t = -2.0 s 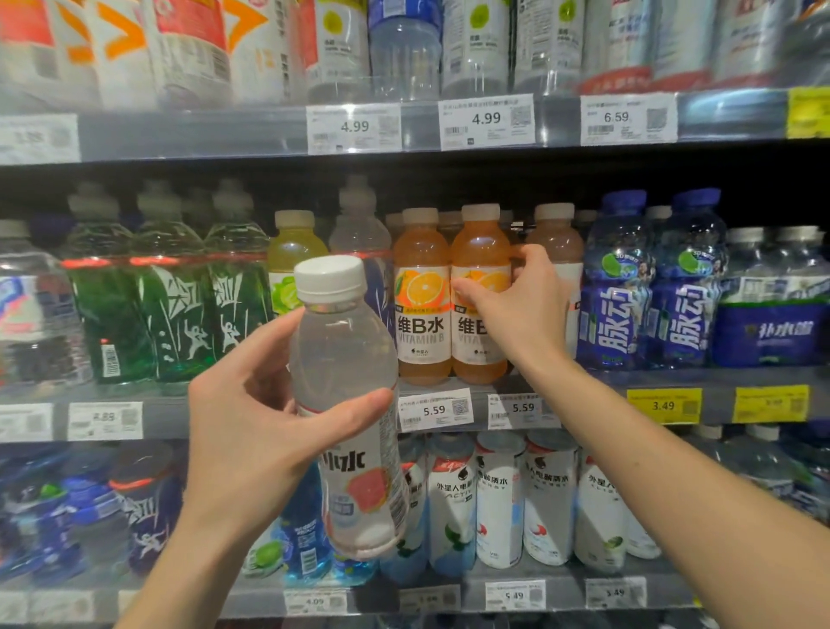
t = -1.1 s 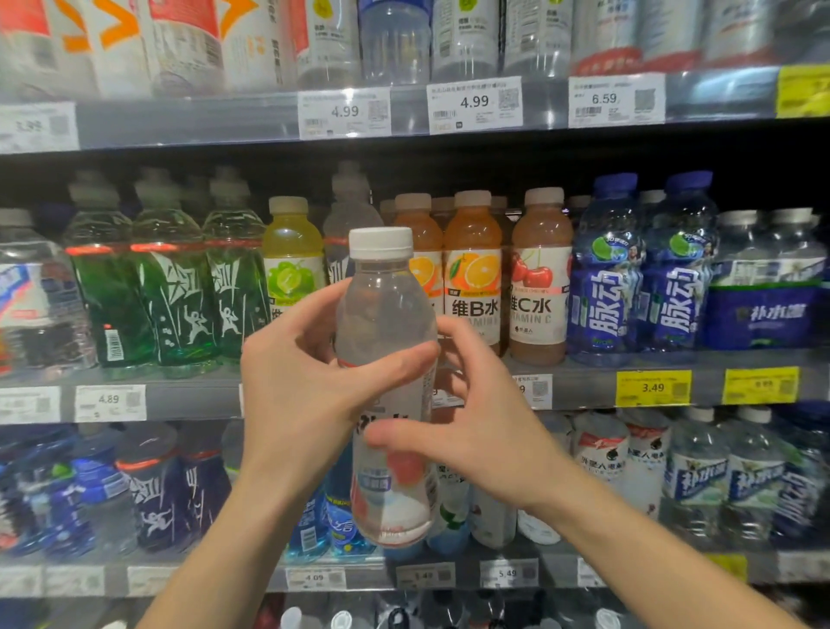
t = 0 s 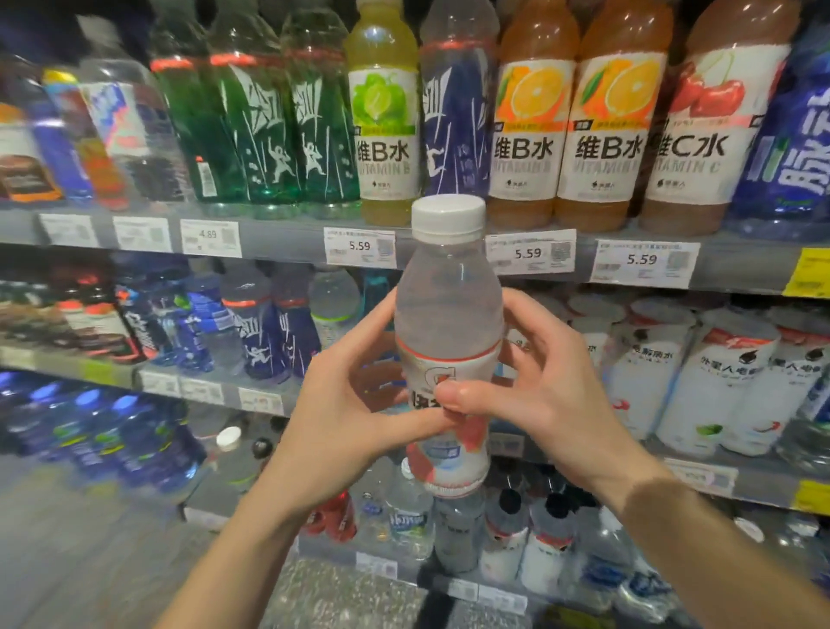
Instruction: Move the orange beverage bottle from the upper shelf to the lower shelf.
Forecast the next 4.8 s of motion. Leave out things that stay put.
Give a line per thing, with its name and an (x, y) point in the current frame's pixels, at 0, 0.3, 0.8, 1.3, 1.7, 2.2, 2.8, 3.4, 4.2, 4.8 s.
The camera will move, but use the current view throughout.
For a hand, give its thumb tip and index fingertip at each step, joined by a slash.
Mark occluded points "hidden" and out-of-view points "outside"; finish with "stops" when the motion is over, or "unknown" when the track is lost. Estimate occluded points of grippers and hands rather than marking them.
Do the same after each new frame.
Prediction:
cloudy white-capped bottle with pink grapefruit label: (449, 348) (352, 356) outside hidden hidden hidden outside outside (120, 448) (160, 456)
left hand: (461, 410)/(429, 285) (365, 423)/(346, 353) outside unknown
right hand: (435, 388)/(450, 294) (337, 392)/(352, 306) outside unknown

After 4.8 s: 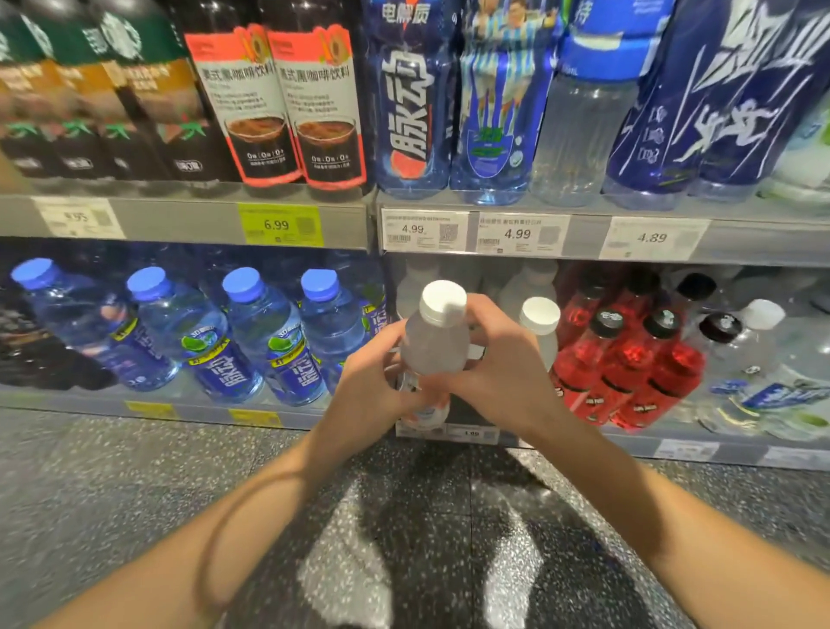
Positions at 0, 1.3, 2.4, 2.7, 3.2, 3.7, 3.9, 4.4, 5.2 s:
cloudy white-capped bottle with pink grapefruit label: (433, 354) (421, 352) (602, 255) stops
left hand: (443, 391)/(427, 334) (435, 384)/(416, 347) unknown

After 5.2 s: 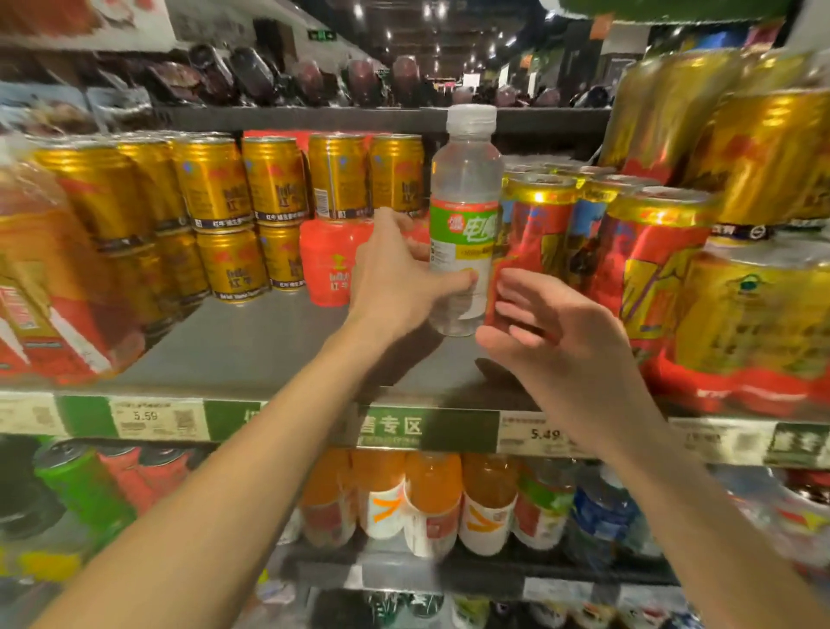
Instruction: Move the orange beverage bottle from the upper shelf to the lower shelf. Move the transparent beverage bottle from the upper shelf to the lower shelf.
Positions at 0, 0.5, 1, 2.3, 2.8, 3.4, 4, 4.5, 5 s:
clear white-capped bottle with green label: (464, 224) (462, 233) (500, 282) outside outside (646, 619) (704, 606) (704, 600) (688, 574)
small blue-label Pocari Sweat bottle: (600, 519) (600, 519) (600, 519) (600, 519) (600, 519) (600, 519) (649, 520) (653, 600) outside
left hand: (478, 277)/(419, 228) (486, 299)/(440, 237) (543, 354)/(499, 233) outside outside outside/(659, 622) (646, 531)/(631, 460) (647, 559)/(618, 525) (607, 578)/(591, 535)
right hand: (480, 331)/(489, 264) (475, 312)/(505, 235) (480, 377)/(571, 216) outside outside outside/(653, 609) outside/(701, 567) outside/(702, 544) (690, 626)/(690, 527)

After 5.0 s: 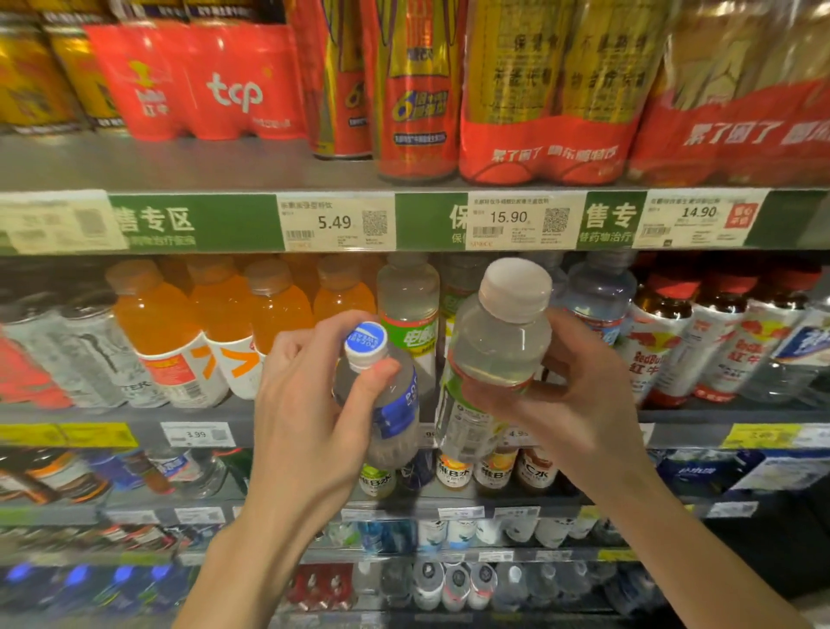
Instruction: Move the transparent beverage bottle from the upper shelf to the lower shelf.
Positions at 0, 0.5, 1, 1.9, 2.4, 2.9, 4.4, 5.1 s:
clear white-capped bottle with green label: (490, 363) (483, 337) (477, 334) (468, 336) stops
small blue-label Pocari Sweat bottle: (384, 399) (351, 438) (354, 438) (402, 417) (586, 425) outside outside outside
left hand: (384, 358)/(380, 324) (365, 390)/(359, 373) (369, 406)/(366, 380) (426, 380)/(426, 358) (601, 371)/(603, 331) outside outside outside
right hand: (467, 398)/(495, 316) (448, 359)/(492, 297) (445, 351)/(489, 299) (462, 364)/(483, 355) (521, 466)/(557, 372) (794, 517)/outside outside outside

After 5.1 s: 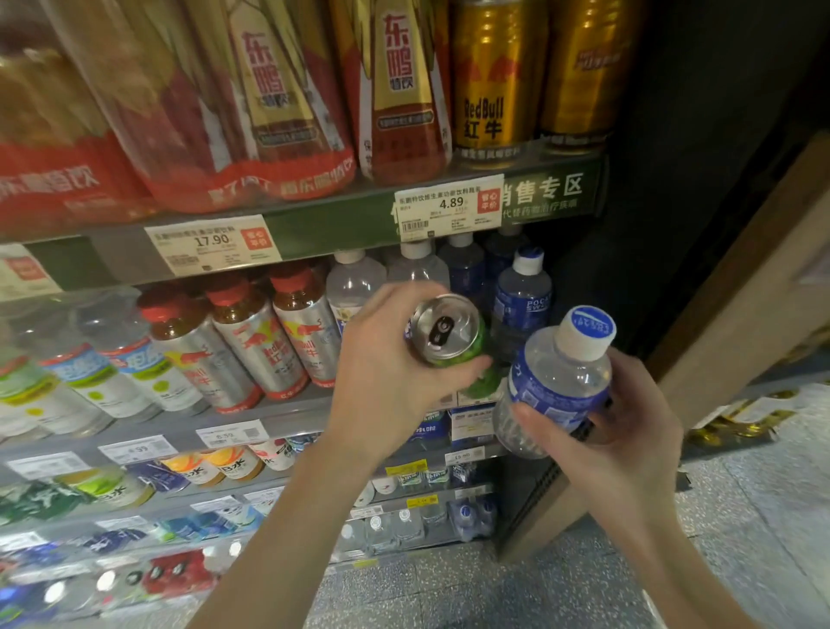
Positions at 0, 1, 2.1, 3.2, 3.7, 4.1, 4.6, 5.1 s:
small blue-label Pocari Sweat bottle: (555, 383) (466, 311) (376, 349) hidden hidden hidden hidden hidden
green Monster energy can: (456, 345) (335, 447) (219, 463) outside outside outside outside outside
left hand: (489, 365)/(455, 303) (376, 465)/(332, 418) (233, 494)/(191, 428) outside outside outside outside outside
right hand: (520, 421)/(569, 348) (452, 322)/(488, 289) (210, 528)/(198, 421) outside outside outside outside outside

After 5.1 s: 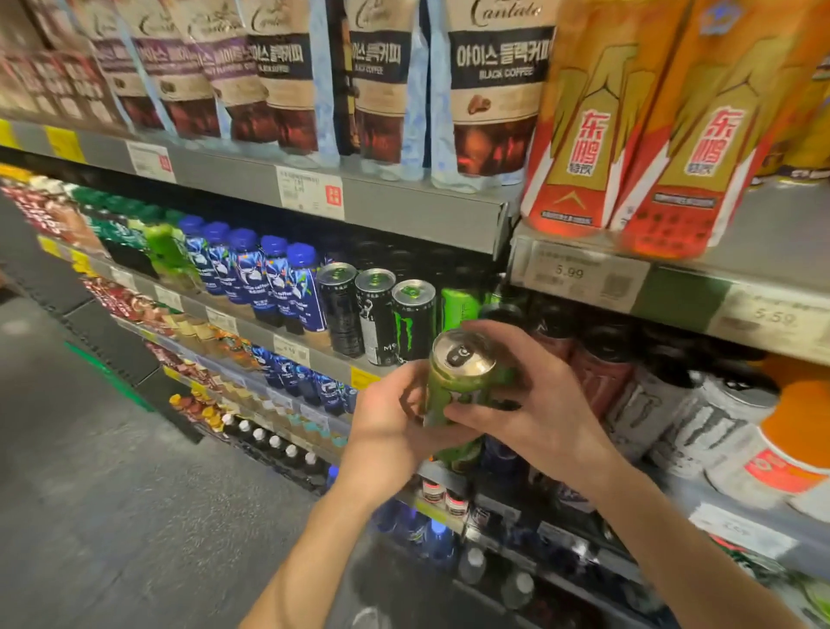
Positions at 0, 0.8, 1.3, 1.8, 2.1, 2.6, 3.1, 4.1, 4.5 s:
green Monster energy can: (458, 396) (440, 330) (447, 336) (447, 338) stops
left hand: (482, 429)/(461, 372) (413, 381)/(402, 339) (418, 372)/(411, 336) (426, 362)/(420, 281) (435, 363)/(434, 290) (447, 375)/(458, 349) (569, 459)/(573, 417) (566, 576)/(559, 540) (548, 560)/(537, 512)
right hand: (448, 415)/(459, 330) (421, 336)/(442, 294) (429, 338)/(459, 300) (428, 336)/(459, 300) (434, 348)/(465, 312) (480, 366)/(512, 337) (633, 470)/(659, 440) (668, 623)/(685, 572) (602, 589)/(609, 545)

